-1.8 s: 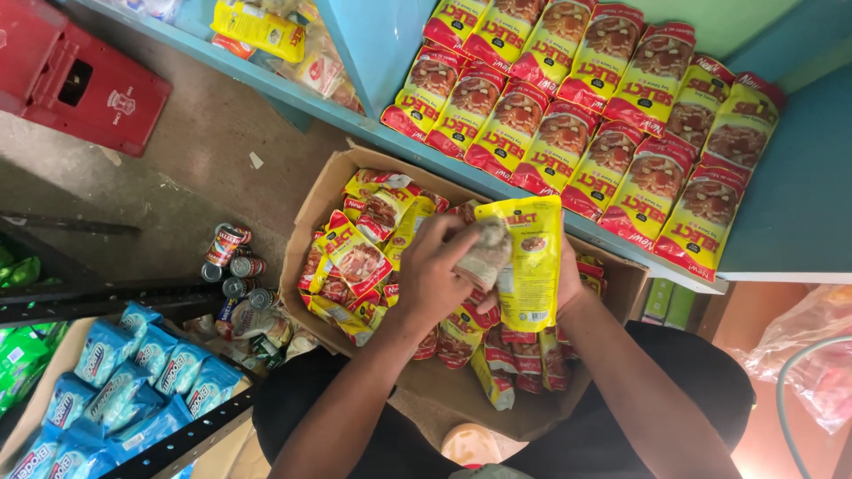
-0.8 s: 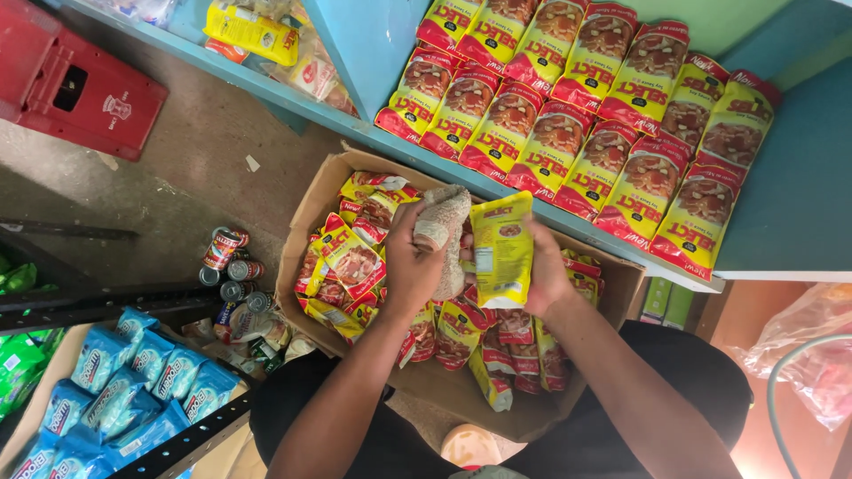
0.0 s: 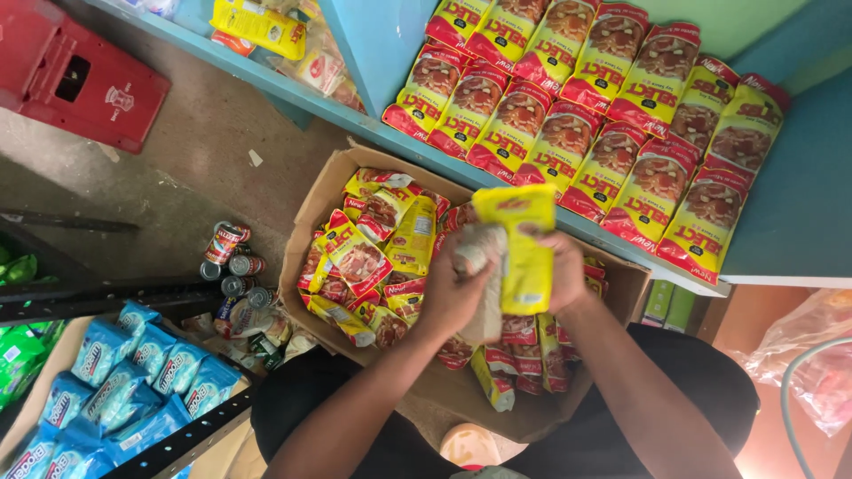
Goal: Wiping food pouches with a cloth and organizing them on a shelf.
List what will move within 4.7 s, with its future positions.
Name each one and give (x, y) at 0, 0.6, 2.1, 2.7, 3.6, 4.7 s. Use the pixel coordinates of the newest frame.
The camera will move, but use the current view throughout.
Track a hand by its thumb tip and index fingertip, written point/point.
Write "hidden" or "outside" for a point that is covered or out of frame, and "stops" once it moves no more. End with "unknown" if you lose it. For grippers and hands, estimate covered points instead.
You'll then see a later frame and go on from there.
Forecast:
beige wiping cloth: (482, 273) (511, 285) (508, 328) (506, 291) (488, 285) (445, 244)
yellow and red sauce pouch: (519, 247) (509, 251) (501, 263) (497, 256) (526, 243) (533, 229)
left hand: (496, 262)/(486, 243) (508, 302)/(507, 263) (488, 331)/(519, 312) (503, 320)/(515, 290) (492, 270)/(495, 259) (458, 235)/(438, 211)
right hand: (541, 237)/(508, 220) (546, 215)/(492, 223) (498, 241)/(479, 254) (504, 239)/(482, 257) (546, 230)/(516, 215) (532, 235)/(520, 218)

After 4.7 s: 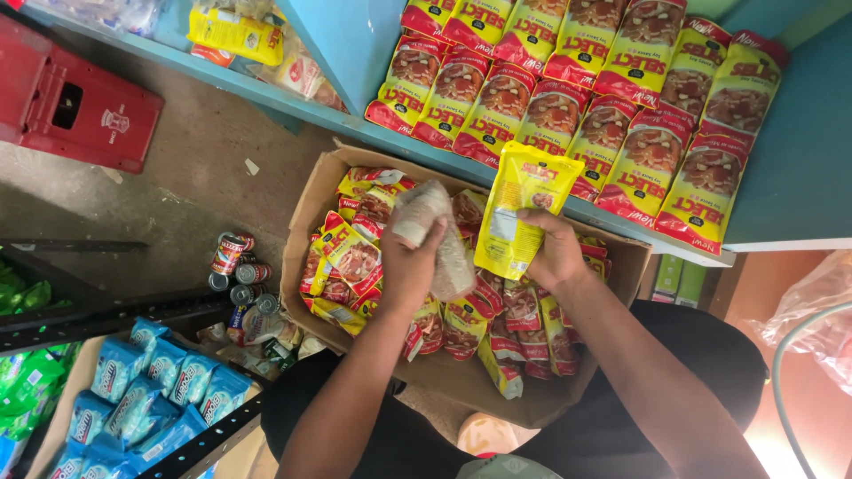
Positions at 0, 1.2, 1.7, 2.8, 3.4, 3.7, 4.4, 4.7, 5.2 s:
beige wiping cloth: (434, 233) (477, 267) (469, 249) (457, 225) (459, 233) (469, 240) (452, 226) (462, 232) (444, 235)
yellow and red sauce pouch: (524, 210) (546, 195) (502, 225) (486, 261) (488, 255) (485, 273) (487, 254) (485, 265) (508, 214)
left hand: (446, 223)/(424, 200) (485, 264)/(484, 229) (469, 259)/(466, 222) (463, 244)/(453, 209) (458, 242)/(452, 208) (475, 251)/(464, 222) (452, 242)/(442, 208) (467, 246)/(457, 213) (458, 224)/(443, 202)
right hand: (523, 217)/(510, 200) (539, 211)/(532, 186) (541, 192)/(500, 186) (498, 222)/(465, 230) (506, 213)/(471, 217) (495, 230)/(459, 238) (498, 225)/(475, 224) (486, 235)/(461, 234) (539, 196)/(509, 189)

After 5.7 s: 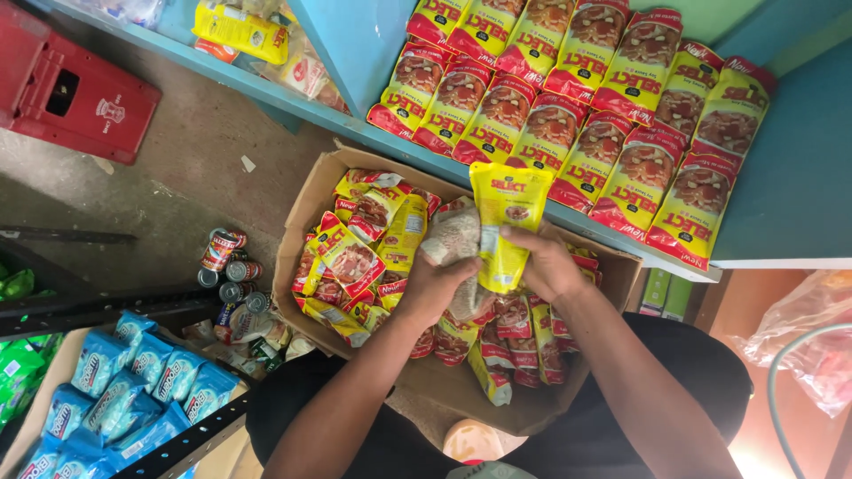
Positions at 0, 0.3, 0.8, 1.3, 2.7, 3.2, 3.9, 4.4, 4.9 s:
beige wiping cloth: (454, 249) (443, 229) (449, 236) (495, 265) (450, 201) (436, 196) (402, 206) (465, 250) (465, 250)
yellow and red sauce pouch: (506, 224) (525, 206) (488, 240) (485, 226) (444, 282) (448, 265) (462, 270) (497, 243) (469, 266)
left hand: (479, 262)/(476, 234) (460, 234)/(442, 203) (451, 240)/(437, 213) (487, 283)/(479, 248) (437, 228)/(471, 231) (428, 231)/(427, 205) (372, 211)/(372, 197) (443, 238)/(439, 197) (463, 246)/(460, 216)
right hand: (506, 229)/(495, 206) (516, 220)/(519, 192) (484, 256)/(476, 226) (522, 215)/(488, 213) (482, 292)/(464, 247) (472, 258)/(469, 218) (470, 260)/(460, 237) (497, 247)/(499, 222) (479, 284)/(469, 255)

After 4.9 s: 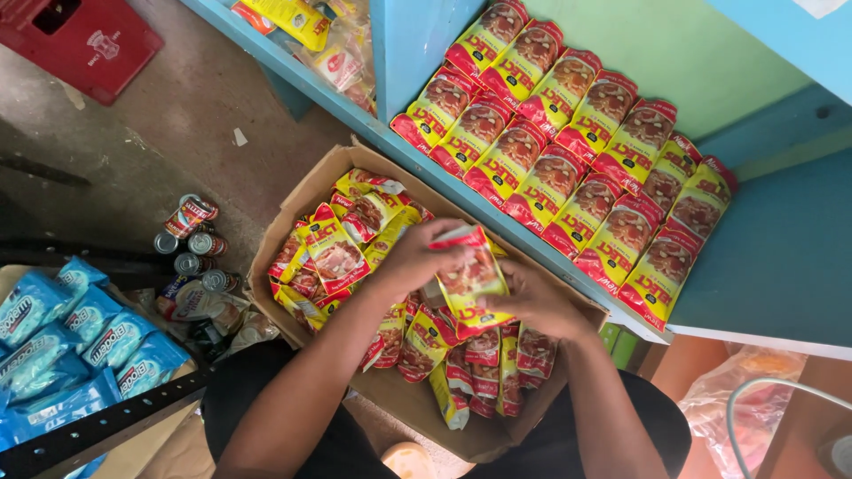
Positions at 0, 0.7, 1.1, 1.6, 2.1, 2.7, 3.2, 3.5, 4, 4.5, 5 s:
yellow and red sauce pouch: (470, 278) (533, 251) (626, 202) (681, 166) (675, 151) (674, 152) (667, 152) (666, 160) (656, 164) (681, 172) (681, 154)
left hand: (471, 258)/(470, 230) (495, 261)/(499, 221) (597, 229)/(595, 229) (655, 197)/(655, 175) (638, 219)/(647, 208) (504, 268)/(507, 263) (500, 267)/(503, 261) (501, 267)/(506, 261) (504, 273)/(512, 263) stops
right hand: (478, 296)/(471, 268) (535, 248)/(527, 231) (654, 183)/(640, 184) (685, 149)/(730, 150) (645, 159)/(688, 134) (623, 172)/(665, 135) (623, 173)/(650, 141) (624, 175)/(649, 144) (658, 161)/(677, 159) (703, 151)/(737, 142) (660, 150)/(716, 124)

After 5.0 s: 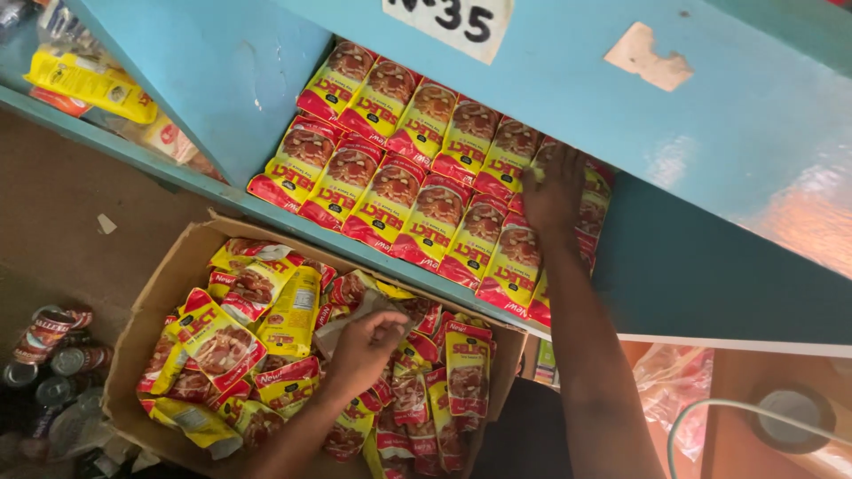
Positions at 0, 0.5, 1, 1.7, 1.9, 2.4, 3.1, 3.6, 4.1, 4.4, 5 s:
beige wiping cloth: (357, 321) (357, 321) (357, 321) (357, 321) (357, 321) (380, 325) (321, 307) (317, 314) (250, 287) (286, 279) (314, 313)
yellow and red sauce pouch: (350, 427) (350, 427) (350, 427) (350, 427) (350, 427) (350, 427) (350, 427) (350, 427) (326, 424) (328, 352) (355, 354)
left hand: (400, 331)/(406, 322) (406, 332)/(412, 321) (406, 328)/(410, 319) (306, 292)/(352, 281) (292, 289)/(323, 261) (381, 366)/(363, 316) (316, 321)/(313, 298) (308, 325)/(304, 299) (253, 308)/(254, 281) (256, 327)/(273, 290) (346, 342)/(351, 320)
right hand: (525, 171)/(566, 139) (522, 172)/(553, 142) (529, 170)/(541, 139) (305, 382)/(307, 317) (339, 319)/(334, 283) (387, 326)/(397, 326) (353, 325)/(335, 317) (356, 396)/(358, 377) (325, 428)/(324, 424) (353, 368)/(347, 361) (363, 317)/(371, 307)

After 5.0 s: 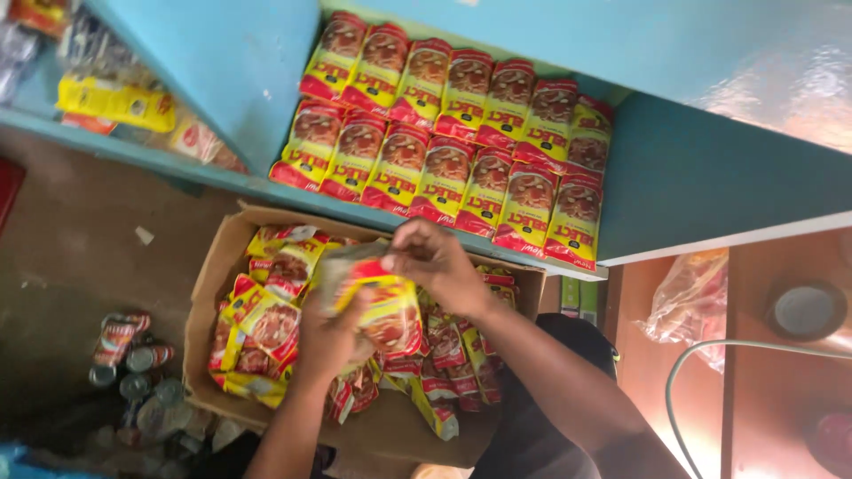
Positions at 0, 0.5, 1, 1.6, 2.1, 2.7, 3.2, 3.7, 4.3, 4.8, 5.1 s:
beige wiping cloth: (339, 282) (329, 306) (251, 265) (332, 253) (352, 252) (392, 286) (354, 251) (403, 272) (415, 286) (389, 273) (402, 290)
yellow and red sauce pouch: (385, 306) (336, 264) (323, 275) (370, 257) (377, 268) (402, 252) (402, 285) (375, 239) (393, 243) (388, 255) (378, 253)
left hand: (375, 294)/(376, 276) (316, 262)/(317, 246) (294, 262)/(284, 240) (353, 269)/(313, 227) (367, 277)/(331, 232) (388, 301)/(382, 270) (358, 266)/(328, 224) (408, 298)/(396, 250) (420, 307)/(413, 269) (395, 293)/(389, 260) (412, 312)/(413, 280)
right hand: (387, 267)/(392, 258) (356, 312)/(368, 242) (362, 304)/(348, 273) (381, 268)/(361, 246) (392, 263)/(371, 247) (417, 246)/(387, 238) (409, 253)/(376, 258) (418, 230)/(383, 239) (431, 211)/(377, 227) (422, 224)/(374, 248) (418, 234)/(383, 254)

